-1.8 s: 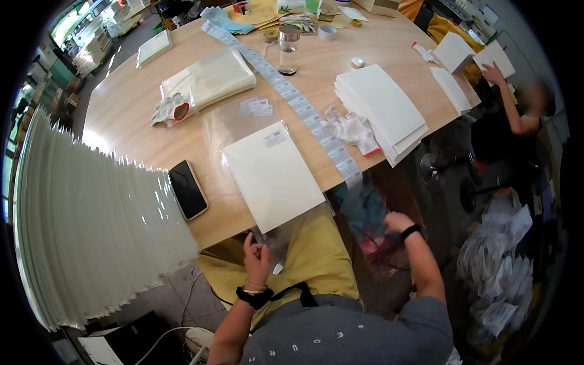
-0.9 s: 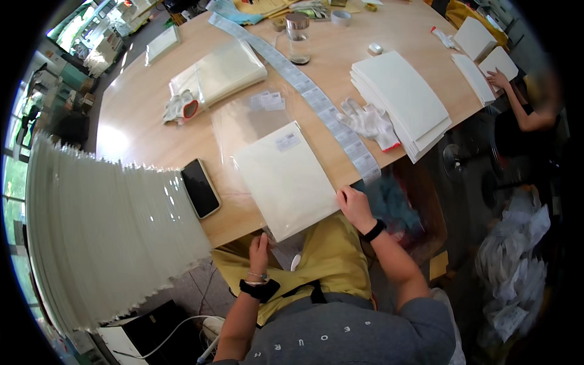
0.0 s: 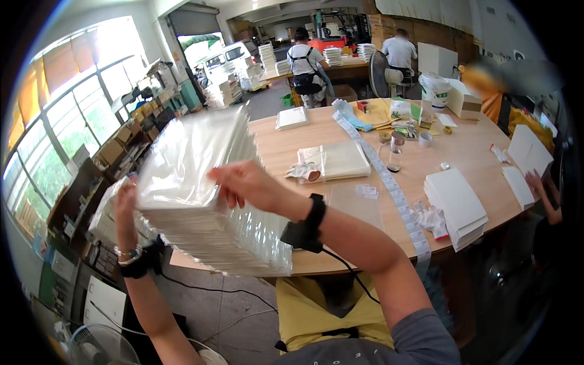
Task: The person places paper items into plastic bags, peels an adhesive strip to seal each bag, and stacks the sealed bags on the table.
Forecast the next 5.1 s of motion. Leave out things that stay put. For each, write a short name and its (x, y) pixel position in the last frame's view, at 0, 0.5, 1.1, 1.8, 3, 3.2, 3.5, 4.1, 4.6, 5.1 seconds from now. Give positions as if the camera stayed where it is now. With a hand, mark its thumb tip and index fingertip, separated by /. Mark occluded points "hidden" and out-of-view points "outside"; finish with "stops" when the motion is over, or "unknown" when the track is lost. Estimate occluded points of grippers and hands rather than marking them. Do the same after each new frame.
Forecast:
white paper in clear plastic bag: (190, 160) (240, 147) (240, 147) (240, 147) (240, 147) (240, 147) (240, 147) hidden hidden hidden
white folded paper: (457, 197) (457, 197) (460, 195) (398, 267) (379, 258) (372, 240) (371, 240) (369, 244) (370, 240) (369, 245)
clear plastic bag with label: (356, 203) (356, 203) (356, 203) (363, 211) (372, 245) (371, 239) (371, 239) (369, 242) (372, 238) (370, 243)
left hand: (131, 192)/(136, 185) (169, 262)/(152, 246) (342, 241)/(345, 233) (353, 240)/(351, 240) (374, 290)/(377, 286) (368, 288)/(370, 286) (351, 288)/(357, 289) (337, 289)/(344, 292) (345, 285)/(346, 282) (337, 272)/(338, 279)
right hand: (214, 181)/(208, 177) (416, 235)/(416, 233) (479, 220)/(475, 225) (433, 277)/(428, 271) (384, 290)/(380, 287) (377, 274)/(372, 274) (368, 285)/(368, 286) (461, 273)/(460, 272) (401, 274)/(402, 272) (401, 261)/(405, 260)

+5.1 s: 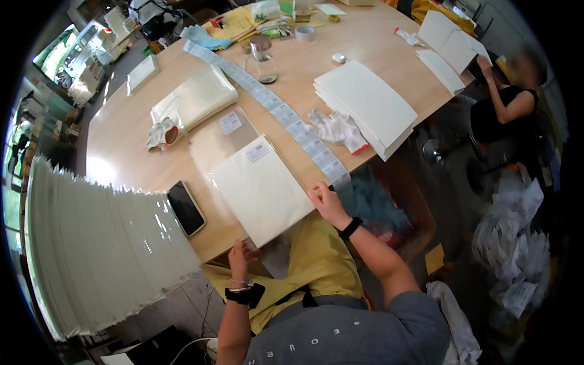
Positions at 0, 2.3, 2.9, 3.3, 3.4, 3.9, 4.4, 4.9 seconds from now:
white folded paper: (262, 190) (32, 251) stops
clear plastic bag with label: (262, 190) (32, 251) stops
left hand: (242, 239)/(249, 243) (358, 339)/(380, 330) (356, 321)/(365, 321) (354, 318)/(369, 306) (340, 309)/(352, 295) (245, 275)/(245, 265) (253, 257)/(251, 247) (243, 217)/(239, 204)

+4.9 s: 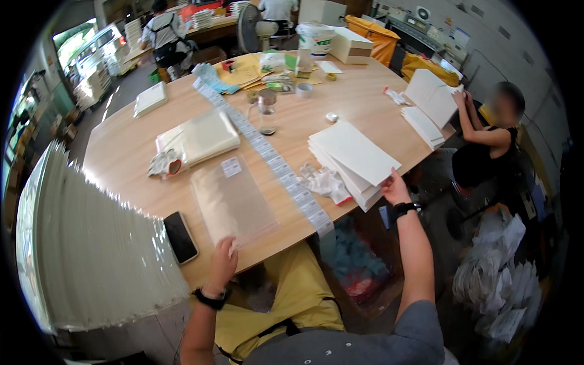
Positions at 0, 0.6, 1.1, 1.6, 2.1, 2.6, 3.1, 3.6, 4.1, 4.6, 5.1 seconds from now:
white folded paper: (357, 151) (296, 266) (284, 241) (279, 249) (260, 225) (261, 225) (260, 227) (259, 228) (257, 232) (237, 226) hidden
clear plastic bag with label: (234, 203) (234, 203) (231, 199) (241, 210) (259, 227) (261, 228) (260, 228) (259, 229) (257, 232) (237, 226) hidden
left hand: (237, 253)/(234, 241) (233, 237)/(231, 234) (224, 226)/(226, 229) (269, 249)/(272, 245) (267, 276)/(270, 272) (247, 282)/(259, 282) (247, 285)/(243, 277) (253, 286)/(252, 282) (241, 276)/(242, 282) (231, 281)/(225, 276) unknown
right hand: (391, 171)/(387, 174) (344, 262)/(336, 253) (323, 255)/(321, 253) (316, 272)/(314, 271) (286, 259)/(282, 260) (257, 287)/(258, 284) (347, 260)/(347, 254) (312, 256)/(311, 255) (301, 244)/(305, 243) (291, 256)/(284, 242) (32, 275)/(37, 272)

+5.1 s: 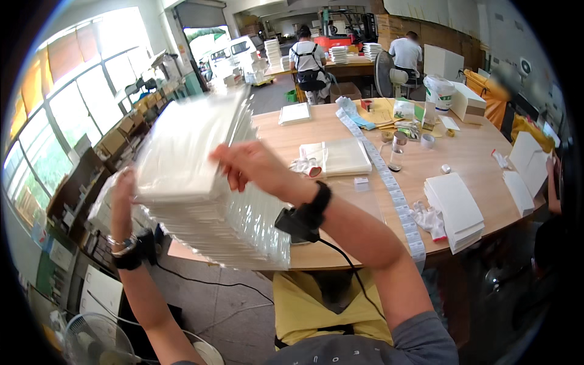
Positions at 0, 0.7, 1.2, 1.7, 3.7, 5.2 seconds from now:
white folded paper: (190, 149) (200, 155) (202, 152) (201, 147) stops
clear plastic bag with label: (190, 149) (200, 155) (202, 152) (201, 147) stops
white folded paper: (455, 205) (464, 206) (460, 205) (461, 198) (370, 256) (369, 236)
clear plastic bag with label: (356, 192) (356, 192) (356, 192) (356, 192) (359, 233) (367, 239)
left hand: (130, 177)/(133, 168) (202, 274)/(187, 264) (196, 210)/(181, 179) (330, 248)/(332, 244) (362, 276)/(369, 277) (337, 283)/(339, 280)
right hand: (219, 158)/(212, 165) (464, 237)/(469, 226) (458, 244)/(465, 231) (482, 219)/(474, 225) (376, 289)/(373, 288) (445, 295)/(446, 291)

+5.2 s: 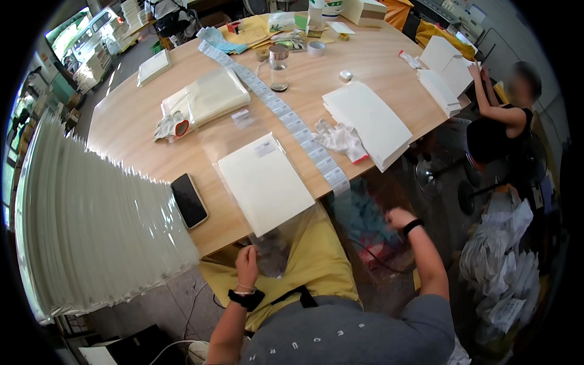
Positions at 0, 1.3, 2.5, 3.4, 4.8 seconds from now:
white folded paper: (266, 183) (266, 193) (266, 193) (266, 193) (107, 155)
clear plastic bag with label: (266, 186) (266, 193) (266, 193) (266, 193) (107, 155)
left hand: (255, 250)/(256, 245) (345, 246)/(342, 229) (362, 263)/(362, 254) (351, 267)/(345, 244) (120, 338)/(105, 330)
right hand: (382, 215)/(382, 211) (319, 174)/(317, 177) (302, 267)/(303, 262) (291, 225)/(280, 216) (248, 198)/(229, 163)

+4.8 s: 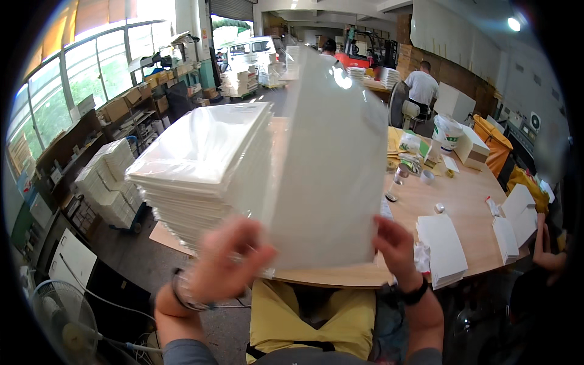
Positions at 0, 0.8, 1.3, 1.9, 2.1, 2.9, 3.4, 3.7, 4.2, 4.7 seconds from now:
white folded paper: (328, 169) (198, 132) (198, 132) (198, 132) (198, 132) (198, 132) (198, 132) (198, 132) hidden hidden
clear plastic bag with label: (328, 169) (198, 132) (198, 132) (198, 132) (198, 132) (198, 132) (198, 132) (198, 132) hidden hidden
white folded paper: (443, 246) (443, 246) (443, 246) (447, 245) (398, 268) (373, 274) (358, 266) (356, 260) (354, 259) (360, 257)
clear plastic bag with label: (367, 219) (367, 219) (367, 219) (354, 226) (350, 225) (356, 231) (357, 264) (357, 258) (358, 256) (369, 253)
left hand: (268, 249)/(259, 238) (150, 236)/(142, 226) (306, 286)/(309, 282) (336, 259)/(334, 255) (336, 254)/(334, 251) (347, 261)/(348, 261) (345, 308)/(347, 305) (329, 301)/(331, 301) (319, 299)/(327, 304) (321, 301)/(328, 292)
right hand: (372, 240)/(373, 217) (360, 254)/(354, 251) (453, 281)/(450, 280) (459, 273)/(458, 269) (428, 290)/(426, 284) (388, 303)/(388, 302) (361, 299)/(358, 298) (355, 302)/(351, 303) (370, 295)/(369, 296) (386, 302)/(386, 297)

